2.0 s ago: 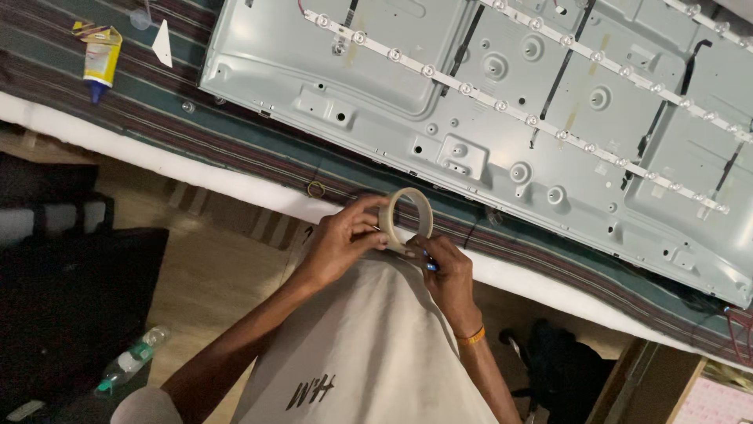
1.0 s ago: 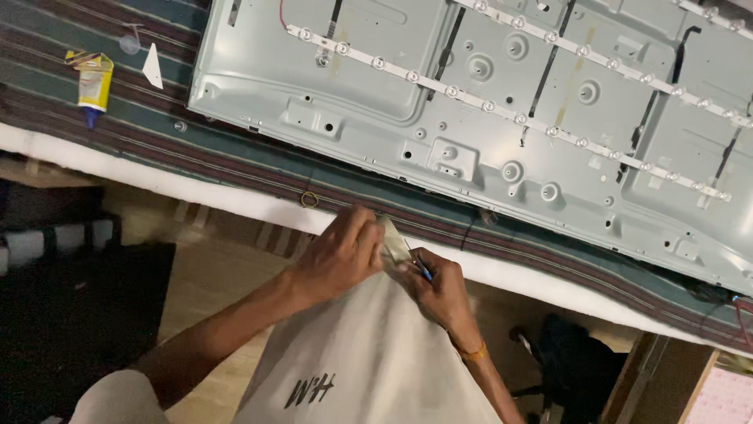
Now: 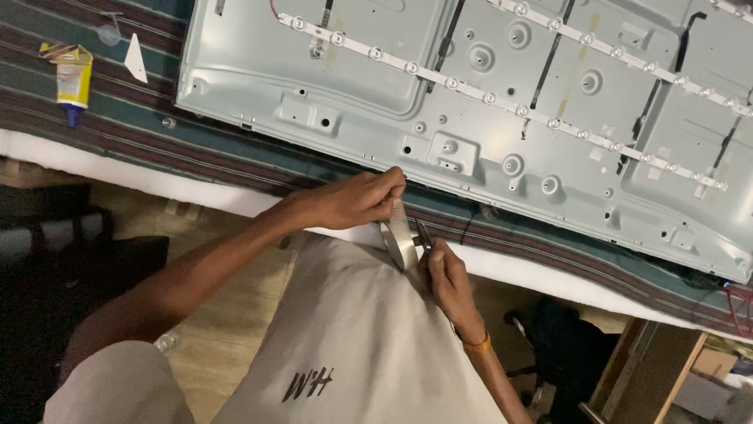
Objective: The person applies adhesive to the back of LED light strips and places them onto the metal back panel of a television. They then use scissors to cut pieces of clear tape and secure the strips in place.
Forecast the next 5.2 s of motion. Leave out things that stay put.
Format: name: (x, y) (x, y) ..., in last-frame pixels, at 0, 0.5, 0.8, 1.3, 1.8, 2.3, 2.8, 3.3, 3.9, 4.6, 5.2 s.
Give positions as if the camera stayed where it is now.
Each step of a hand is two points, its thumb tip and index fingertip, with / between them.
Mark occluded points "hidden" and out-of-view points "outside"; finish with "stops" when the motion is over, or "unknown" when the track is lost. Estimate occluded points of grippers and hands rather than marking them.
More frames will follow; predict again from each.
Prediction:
roll of clear tape: (398, 244) (404, 246) (403, 244) (404, 243) (403, 244) (403, 245) (389, 220) (374, 201) (380, 190) hidden hidden
small blue-handled scissors: (426, 240) (458, 240) (451, 229) (449, 228) (451, 231) (447, 230) (399, 247) (369, 201) (372, 183) hidden hidden
cut piece of clear tape: hidden hidden hidden hidden hidden hidden (344, 183) (322, 174) (390, 1) outside outside
left hand: (394, 207)/(389, 197) (417, 203)/(411, 195) (416, 201)/(411, 193) (415, 203)/(412, 193) (412, 203)/(410, 195) (409, 199)/(406, 192) (328, 179)/(324, 178) (302, 169)/(296, 167) outside outside outside
right hand: (431, 249)/(420, 255) (446, 252)/(443, 234) (442, 246)/(436, 228) (439, 244)/(434, 231) (439, 246)/(434, 233) (433, 245)/(429, 232) (387, 258)/(392, 231) (365, 220)/(376, 184) (396, 38)/(409, 4) outside outside

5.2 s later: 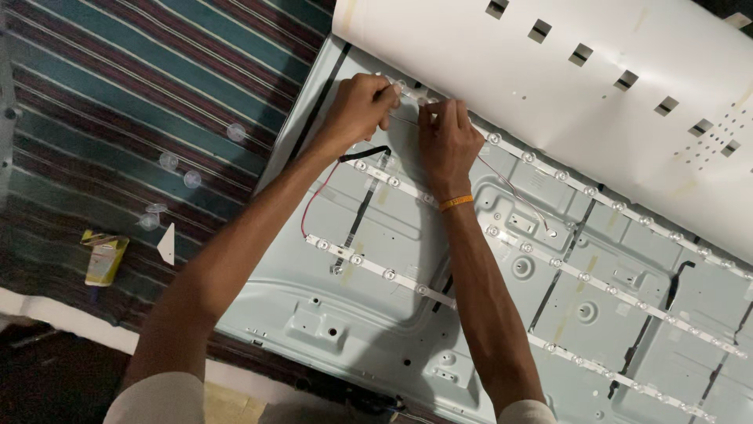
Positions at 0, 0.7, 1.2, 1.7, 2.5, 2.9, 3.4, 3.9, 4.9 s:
left hand: (401, 89)/(394, 112) (396, 97)/(402, 84) (394, 111)/(412, 91) (381, 113)/(407, 89) (407, 100)/(406, 97) (407, 100)/(406, 99) (410, 100)/(417, 96) (399, 98)/(406, 99) (399, 101)/(403, 93)
right hand: (424, 105)/(433, 112) (425, 113)/(429, 114) (420, 117)/(429, 122) (418, 118)/(422, 102) (414, 141)/(407, 126) (479, 136)/(479, 121) (462, 150)/(468, 113) (453, 175)/(455, 140) (515, 161)/(529, 151)

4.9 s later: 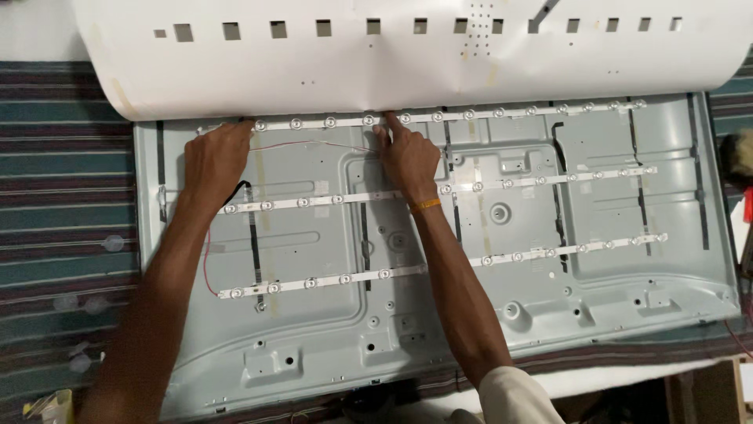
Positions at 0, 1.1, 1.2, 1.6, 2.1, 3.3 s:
left hand: (248, 135)/(249, 126) (237, 280)/(224, 251) (235, 310)/(219, 285) (279, 384)/(266, 366) (318, 414)/(302, 397) (308, 374)/(299, 357)
right hand: (376, 125)/(386, 110) (495, 126)/(497, 104) (492, 125)/(497, 101) (495, 129)/(491, 108) (493, 111)/(499, 88) (548, 125)/(553, 111)

